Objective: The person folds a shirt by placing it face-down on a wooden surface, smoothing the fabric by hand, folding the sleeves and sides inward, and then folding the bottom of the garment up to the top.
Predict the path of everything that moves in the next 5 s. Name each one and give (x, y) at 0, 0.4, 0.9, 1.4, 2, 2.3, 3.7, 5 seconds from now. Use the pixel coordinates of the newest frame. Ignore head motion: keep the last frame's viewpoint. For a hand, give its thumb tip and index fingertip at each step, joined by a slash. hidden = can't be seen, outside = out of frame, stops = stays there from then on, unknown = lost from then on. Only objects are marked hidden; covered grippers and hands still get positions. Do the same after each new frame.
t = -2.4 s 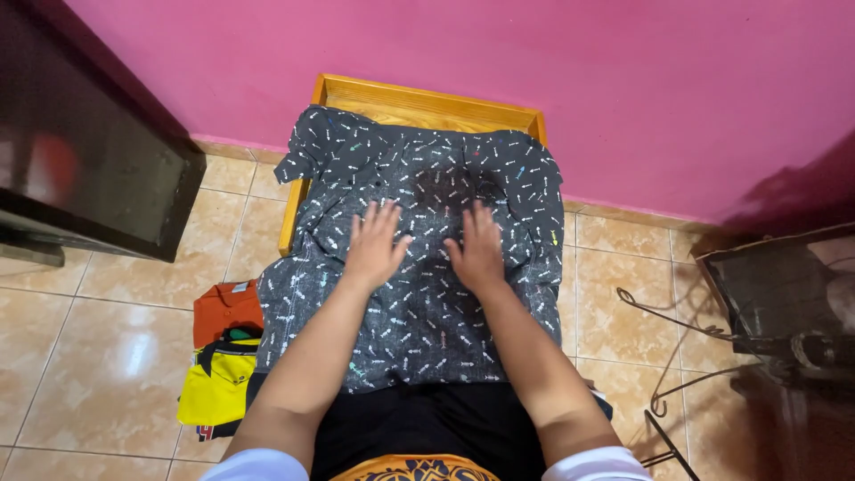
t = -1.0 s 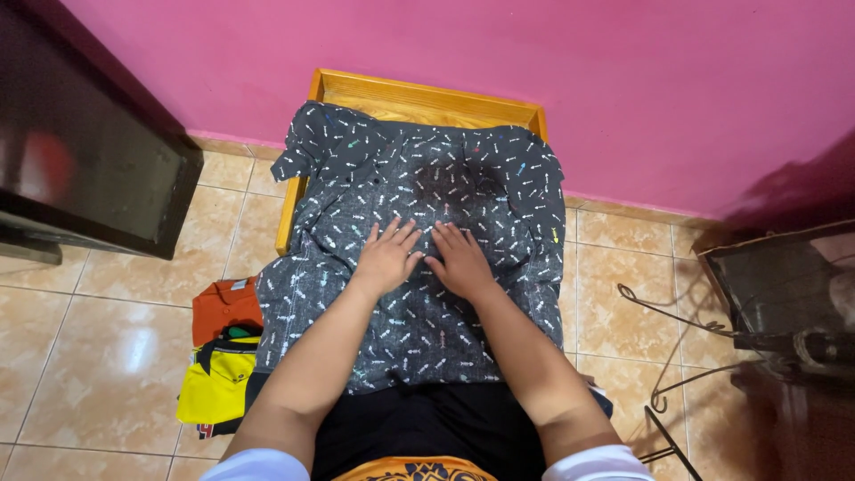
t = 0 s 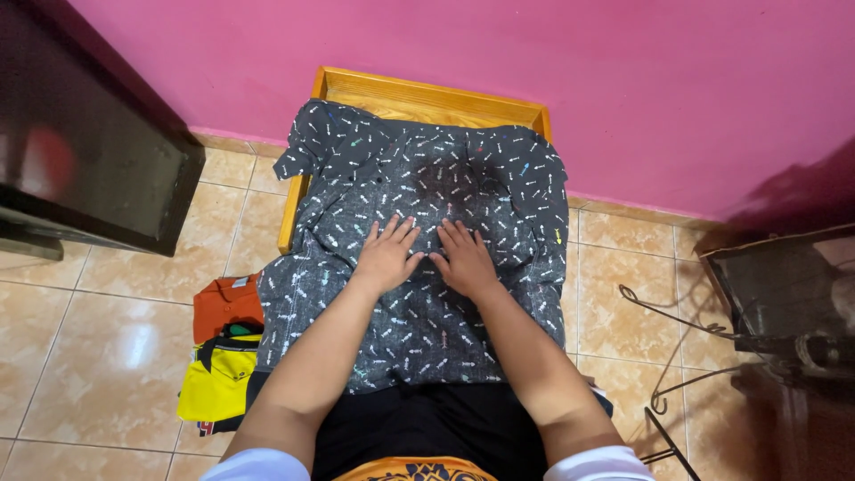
left hand: (422, 255)/(418, 230) (387, 232)/(369, 210) (424, 256)/(417, 228) (397, 236)/(385, 215) (427, 259)/(425, 232) stops
right hand: (431, 255)/(438, 229) (468, 240)/(495, 222) (432, 255)/(441, 219) (458, 239)/(475, 221) (431, 256)/(441, 223) (438, 250)/(444, 228) (437, 251)/(443, 228) (447, 243)/(467, 218)

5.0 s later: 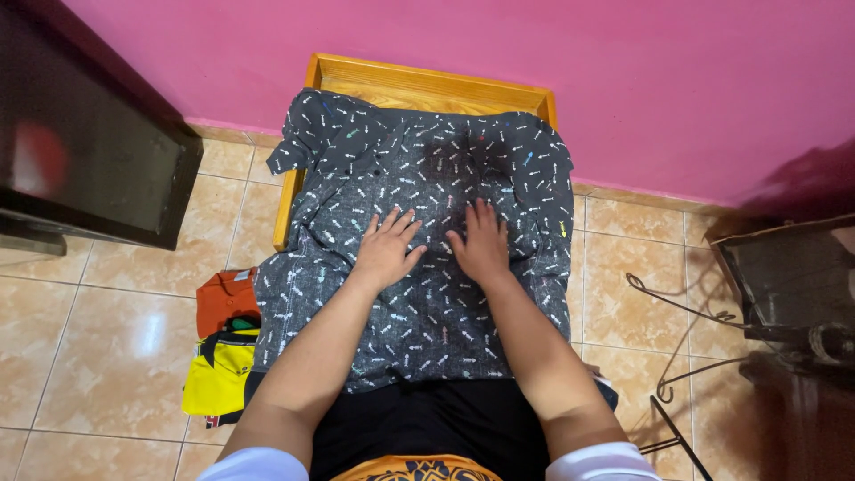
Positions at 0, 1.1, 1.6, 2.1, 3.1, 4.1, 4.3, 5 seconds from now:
left hand: (424, 249)/(420, 224) (423, 249)/(419, 225) (422, 250)/(419, 224) (415, 244)/(407, 221) (407, 254)/(400, 239) (374, 222)/(356, 225) (378, 224)/(362, 221) (407, 230)/(393, 236)
right hand: (447, 234)/(468, 209) (448, 232)/(466, 210) (434, 243)/(442, 218) (459, 232)/(479, 215) (448, 251)/(460, 243) (485, 231)/(502, 241) (481, 232)/(498, 235) (451, 235)/(465, 244)

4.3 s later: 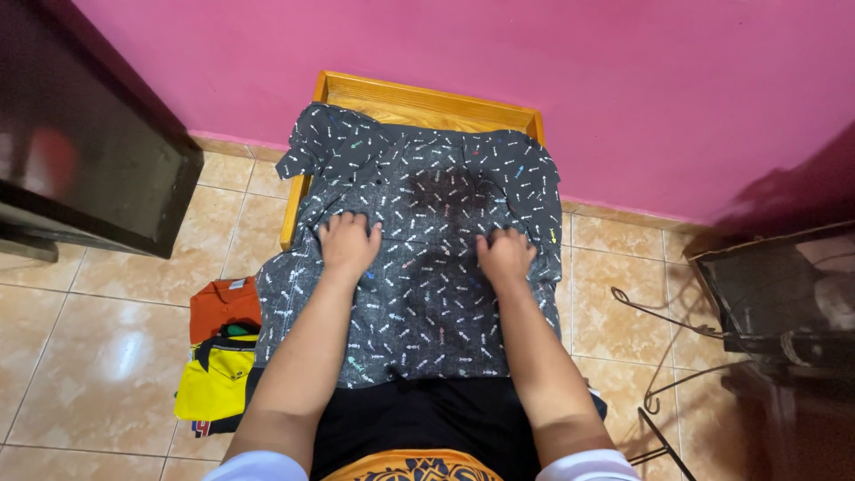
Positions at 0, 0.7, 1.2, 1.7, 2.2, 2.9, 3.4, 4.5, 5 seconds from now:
left hand: (379, 228)/(364, 226) (408, 233)/(394, 240) (377, 222)/(362, 230) (369, 219)/(353, 229) (388, 231)/(373, 231) (414, 255)/(407, 245) (390, 257)/(377, 244) (422, 259)/(423, 240) (419, 260)/(419, 245)
right hand: (477, 239)/(492, 242) (449, 240)/(462, 249) (473, 235)/(487, 249) (488, 231)/(500, 249) (468, 238)/(484, 239) (439, 259)/(451, 249) (473, 266)/(489, 254) (438, 258)/(444, 236) (435, 259)/(441, 247)

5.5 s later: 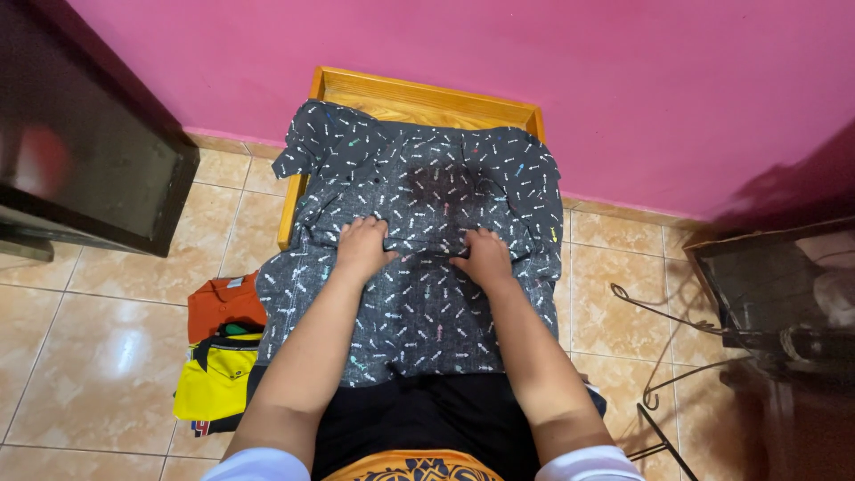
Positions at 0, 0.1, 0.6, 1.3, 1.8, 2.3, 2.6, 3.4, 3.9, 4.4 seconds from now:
left hand: (393, 257)/(384, 242) (390, 257)/(380, 243) (369, 254)/(355, 240) (375, 257)/(365, 242) (420, 264)/(421, 241) (423, 263)/(421, 245) (411, 258)/(405, 243) (375, 255)/(356, 238) (385, 260)/(374, 240) (422, 267)/(424, 244)
right hand: (453, 263)/(468, 249) (457, 263)/(473, 250) (470, 263)/(490, 251) (478, 265)/(494, 252) (437, 261)/(438, 244) (432, 263)/(436, 245) (441, 262)/(451, 247) (476, 265)/(494, 254) (471, 267)/(487, 250) (434, 265)/(438, 244)

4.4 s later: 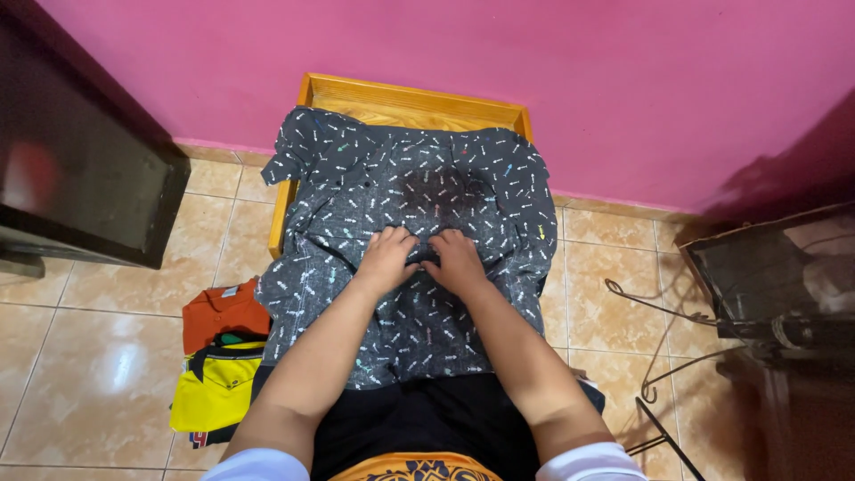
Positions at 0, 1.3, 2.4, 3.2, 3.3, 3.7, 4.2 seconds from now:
left hand: (415, 267)/(416, 245) (370, 259)/(355, 245) (412, 266)/(414, 246) (407, 262)/(404, 247) (404, 262)/(400, 247) (392, 261)/(380, 246) (377, 258)/(359, 244)
right hand: (427, 265)/(430, 245) (460, 265)/(481, 250) (429, 264)/(430, 247) (431, 262)/(436, 248) (434, 263)/(441, 248) (445, 264)/(458, 250) (456, 263)/(474, 251)

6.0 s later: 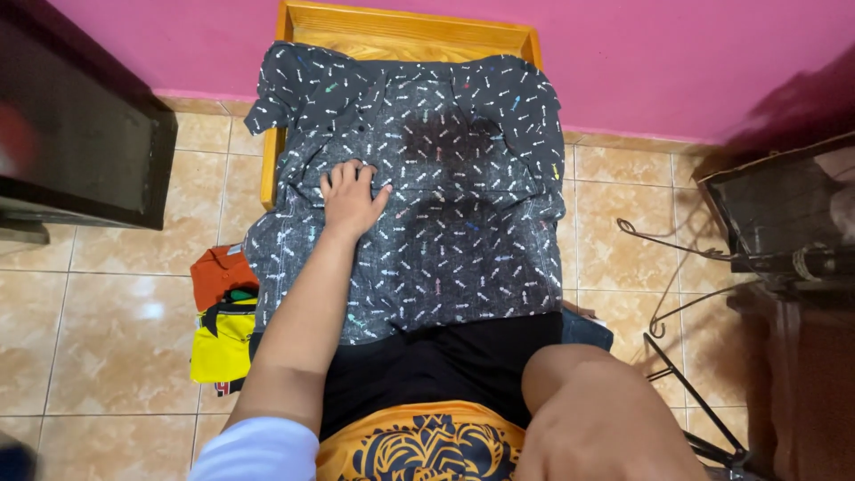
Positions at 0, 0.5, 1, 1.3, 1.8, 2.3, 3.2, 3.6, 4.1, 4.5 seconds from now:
left hand: (388, 189)/(374, 173) (388, 188)/(374, 174) (390, 187)/(377, 173) (389, 188)/(375, 175) (311, 186)/(291, 171) (254, 227)/(262, 237) (256, 228)/(285, 247) (271, 230)/(276, 251) (253, 219)/(275, 219) (256, 217)/(264, 220)

